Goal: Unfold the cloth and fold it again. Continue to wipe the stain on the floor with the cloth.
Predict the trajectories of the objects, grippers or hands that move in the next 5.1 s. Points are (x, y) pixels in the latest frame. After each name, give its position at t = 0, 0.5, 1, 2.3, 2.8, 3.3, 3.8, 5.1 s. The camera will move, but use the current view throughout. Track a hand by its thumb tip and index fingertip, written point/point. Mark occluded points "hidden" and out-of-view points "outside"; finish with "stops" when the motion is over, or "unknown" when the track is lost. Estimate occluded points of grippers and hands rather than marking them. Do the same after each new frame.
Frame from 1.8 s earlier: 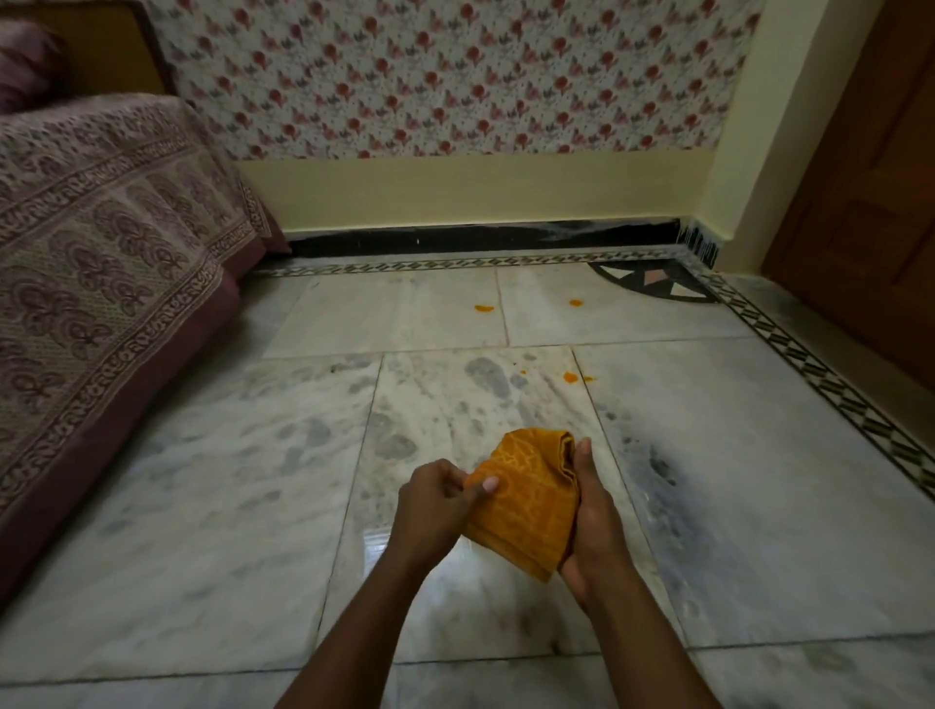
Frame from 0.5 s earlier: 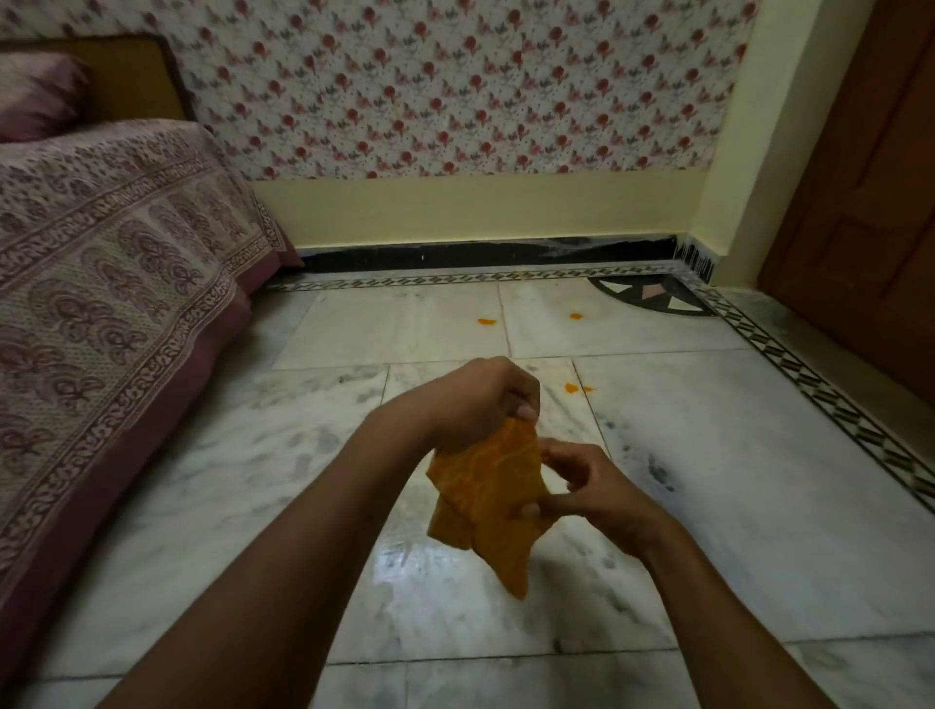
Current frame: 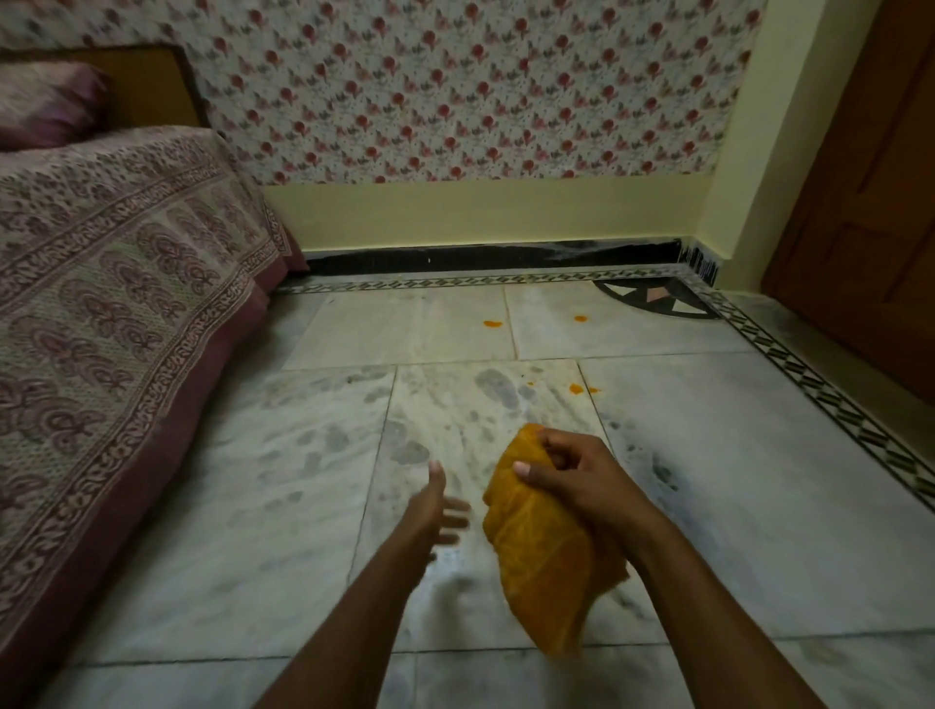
orange cloth: (545, 544) (535, 497) (521, 509) (547, 448) (557, 431) (537, 401) (533, 375) (493, 339)
left hand: (437, 457)/(473, 508) (472, 455)/(505, 472) (514, 465)/(475, 420) (441, 453)/(433, 437) (425, 447)/(419, 429) (439, 405)/(439, 379) (440, 401)/(432, 380) (435, 354)/(426, 347)
right hand: (515, 461)/(513, 442) (530, 433)/(542, 389) (532, 507)/(551, 443) (507, 457)/(528, 431) (523, 442)/(547, 430) (510, 413)/(523, 392) (506, 392)/(518, 370) (476, 354)/(485, 337)

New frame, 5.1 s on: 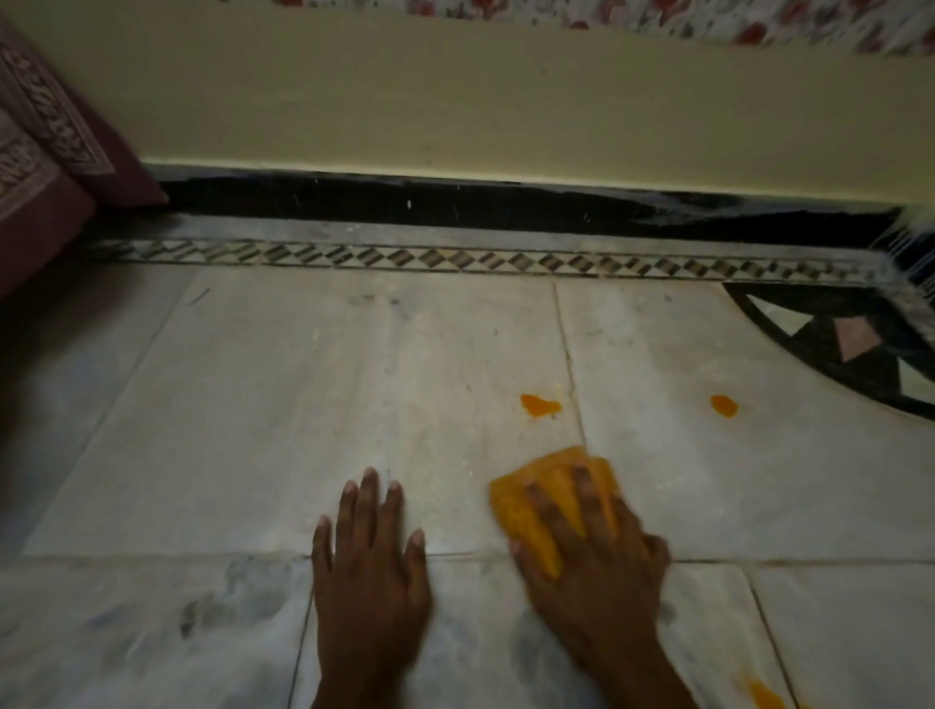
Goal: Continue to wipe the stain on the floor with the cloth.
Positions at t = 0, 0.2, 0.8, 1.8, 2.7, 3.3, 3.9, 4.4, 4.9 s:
orange cloth: (558, 501) (558, 401) (500, 390) (499, 369) (507, 322) (520, 338) (643, 408) (685, 346) (695, 334)
left hand: (415, 538)/(394, 490) (414, 536)/(395, 488) (413, 538)/(392, 486) (411, 538)/(395, 487) (441, 431)/(425, 390) (442, 432)/(427, 392) (448, 438)/(425, 408) (544, 406)/(537, 374) (547, 405)/(538, 371)
right hand: (518, 549)/(538, 486) (499, 419)/(528, 382) (456, 419)/(465, 380) (449, 379)/(463, 344) (461, 326)/(475, 298) (486, 362)/(486, 326) (611, 425)/(602, 385) (642, 341)/(654, 314) (655, 324)/(668, 302)

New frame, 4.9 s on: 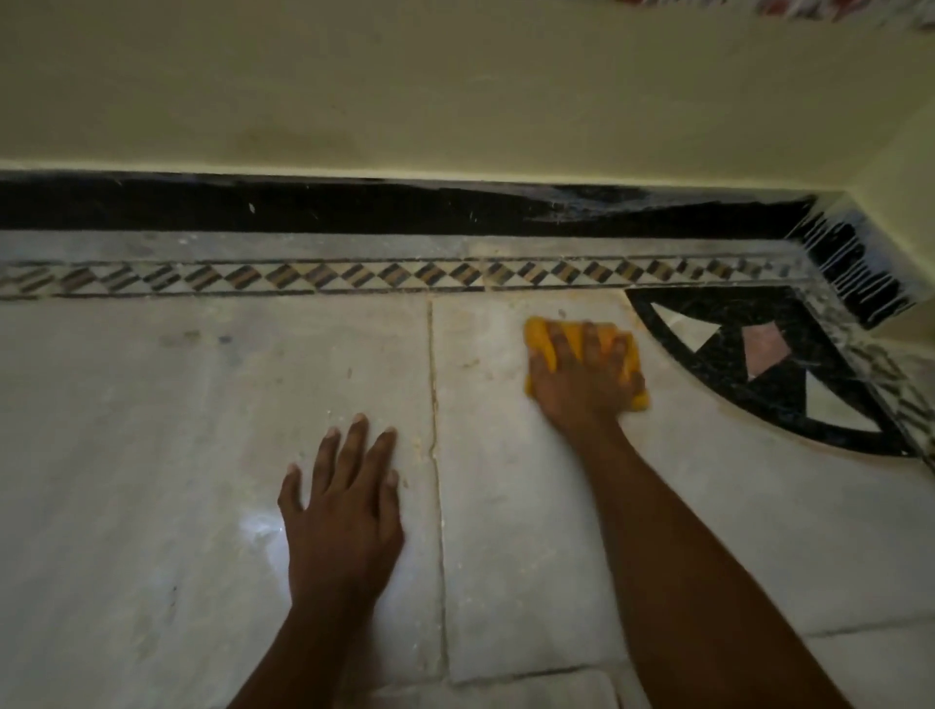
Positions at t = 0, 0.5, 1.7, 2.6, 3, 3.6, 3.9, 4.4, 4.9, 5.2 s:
orange cloth: (584, 361) (623, 379) (572, 482) (595, 647) (632, 578) outside (661, 672) outside outside outside
left hand: (389, 478)/(386, 428) (392, 476)/(385, 425) (397, 482)/(389, 426) (413, 650)/(411, 570) (409, 655)/(409, 577) outside outside outside outside outside
right hand: (537, 352)/(556, 321) (573, 362)/(603, 333) (526, 513)/(526, 455) (541, 683)/(541, 599) (560, 582)/(581, 519) outside (576, 674)/(591, 597) outside/(618, 684) outside outside

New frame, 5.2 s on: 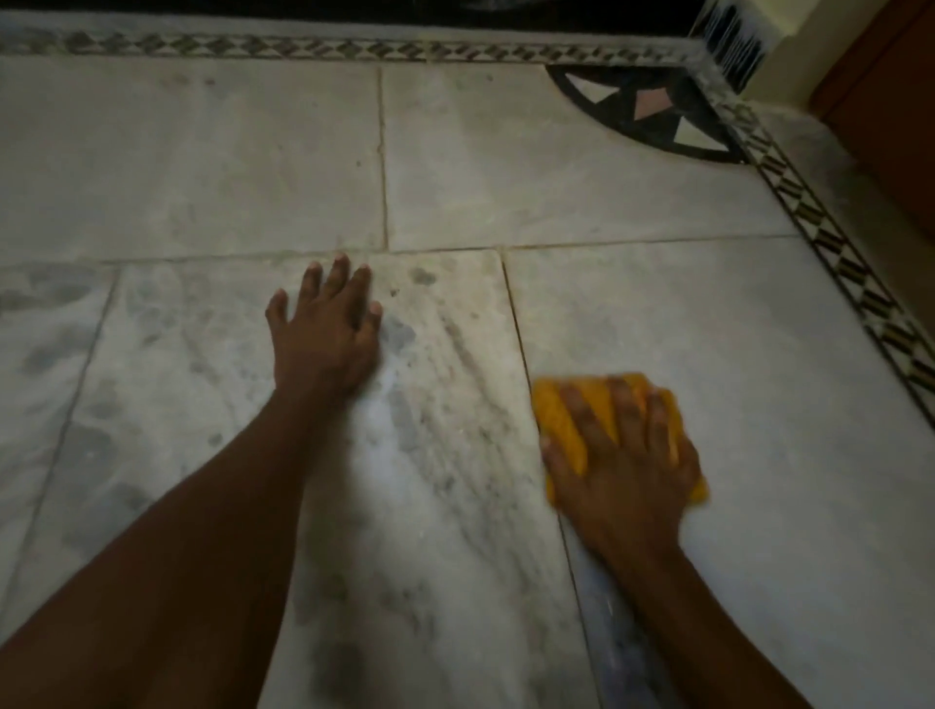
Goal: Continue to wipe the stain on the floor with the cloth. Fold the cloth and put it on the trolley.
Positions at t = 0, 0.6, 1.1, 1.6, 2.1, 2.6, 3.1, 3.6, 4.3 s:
orange cloth: (617, 436) (623, 420) (635, 491) (654, 611) outside outside outside hidden hidden
left hand: (370, 307)/(362, 269) (423, 491)/(403, 423) (425, 489)/(403, 426) outside/(433, 614) outside outside outside unknown
right hand: (553, 444)/(572, 388) (551, 418)/(578, 371) (561, 495)/(579, 435) (569, 633)/(589, 552) outside/(592, 652) outside/(612, 698) outside unknown

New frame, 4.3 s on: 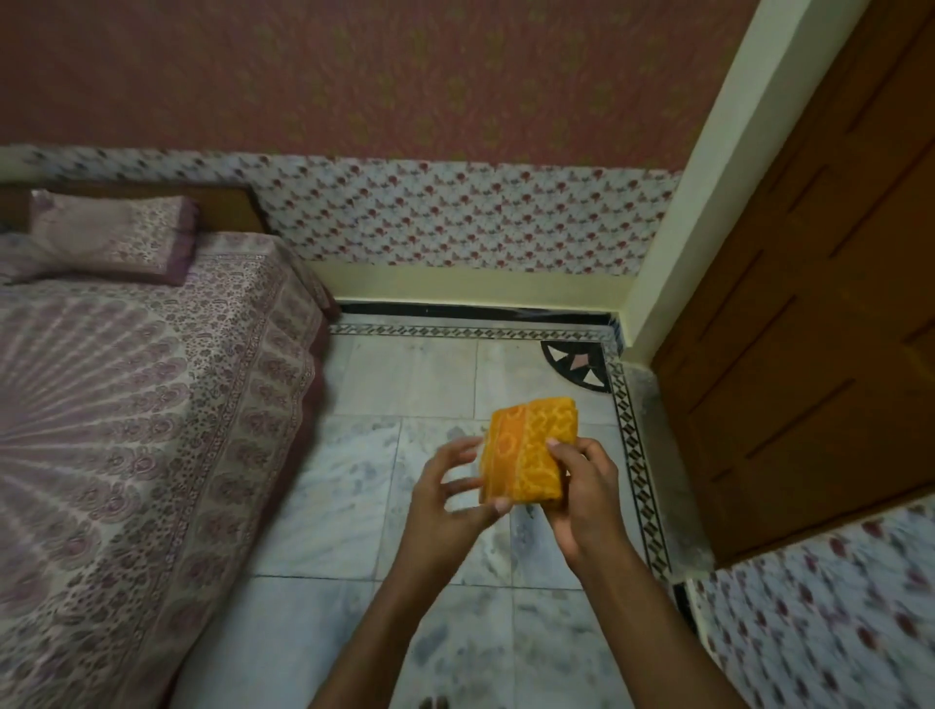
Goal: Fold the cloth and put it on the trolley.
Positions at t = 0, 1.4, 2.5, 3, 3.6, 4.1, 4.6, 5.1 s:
orange cloth: (529, 450) (467, 490) (456, 509) outside outside outside outside outside
left hand: (514, 501)/(482, 444) (389, 385)/(405, 404) (424, 483)/(425, 467) outside outside outside outside outside
right hand: (546, 444)/(550, 445) (492, 432)/(492, 434) (479, 491)/(492, 478) outside outside outside outside outside

